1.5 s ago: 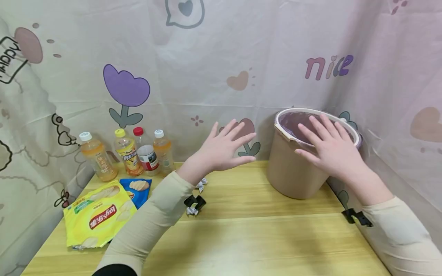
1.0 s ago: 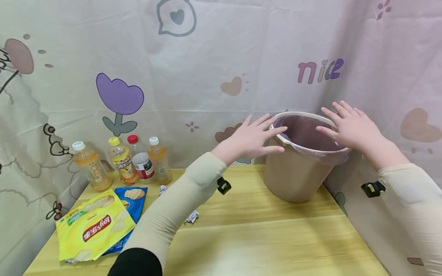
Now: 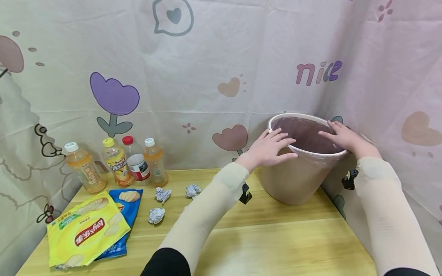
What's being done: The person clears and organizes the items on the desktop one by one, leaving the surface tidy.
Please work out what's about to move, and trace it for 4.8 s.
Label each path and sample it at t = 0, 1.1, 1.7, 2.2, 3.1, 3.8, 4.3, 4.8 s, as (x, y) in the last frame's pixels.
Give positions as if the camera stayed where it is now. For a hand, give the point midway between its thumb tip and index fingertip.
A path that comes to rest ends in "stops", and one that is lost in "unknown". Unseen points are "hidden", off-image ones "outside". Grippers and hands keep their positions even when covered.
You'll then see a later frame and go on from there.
beige plastic trash bin: (298, 159) (288, 161) (271, 164) (254, 166) hidden (243, 165) stops
left hand: (293, 148) (278, 153) (257, 154) (236, 155) (216, 159) (188, 182) (186, 196) (185, 212)
right hand: (322, 125) (309, 128) (291, 131) (275, 132) unknown

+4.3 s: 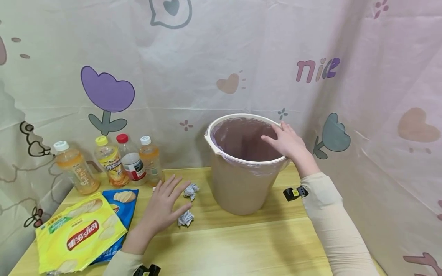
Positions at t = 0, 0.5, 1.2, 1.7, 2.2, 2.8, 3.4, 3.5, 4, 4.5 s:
crumpled paper ball: (185, 219) (185, 219) (186, 217) (187, 217) (184, 214) (177, 202) (185, 182) (186, 178) (188, 155) (194, 131)
left hand: (185, 195) (184, 213) (184, 220) (185, 220) (183, 216) (176, 203) (182, 184) (183, 179) (184, 156) (189, 130)

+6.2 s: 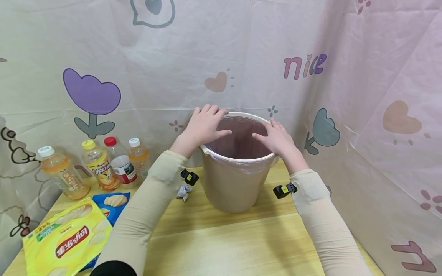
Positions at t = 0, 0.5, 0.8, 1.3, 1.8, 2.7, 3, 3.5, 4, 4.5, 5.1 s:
left hand: (224, 122) (221, 125) (214, 127) (202, 132) (190, 142) (182, 168) (184, 173) (184, 182) (184, 188) stops

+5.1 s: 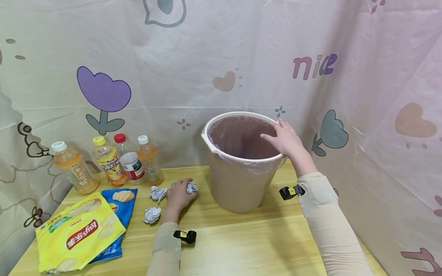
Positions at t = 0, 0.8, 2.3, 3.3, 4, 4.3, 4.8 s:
crumpled paper ball: (192, 188) (190, 187) (189, 165) (187, 141) (200, 121) (215, 120) (228, 126)
left hand: (189, 187) (187, 187) (186, 164) (184, 138) (197, 118) (212, 116) (226, 123)

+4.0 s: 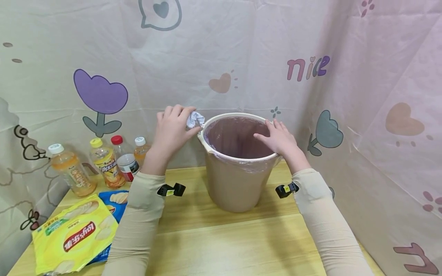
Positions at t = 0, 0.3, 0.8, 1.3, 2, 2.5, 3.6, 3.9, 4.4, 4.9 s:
crumpled paper ball: (195, 120) (210, 119) (224, 125) (225, 135) hidden hidden hidden hidden hidden hidden
left hand: (193, 118) (208, 117) (222, 123) (226, 123) (216, 124) (201, 129) (168, 170) (163, 182) (157, 197) (149, 205)

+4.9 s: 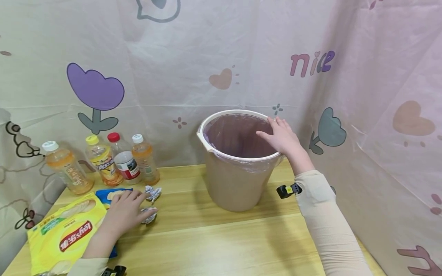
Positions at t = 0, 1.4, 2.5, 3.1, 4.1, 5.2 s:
crumpled paper ball: (149, 216) (148, 215) (151, 204) (161, 189) (180, 151) (215, 119)
left hand: (147, 205) (147, 219) (150, 205) (160, 193) (179, 155) (214, 123)

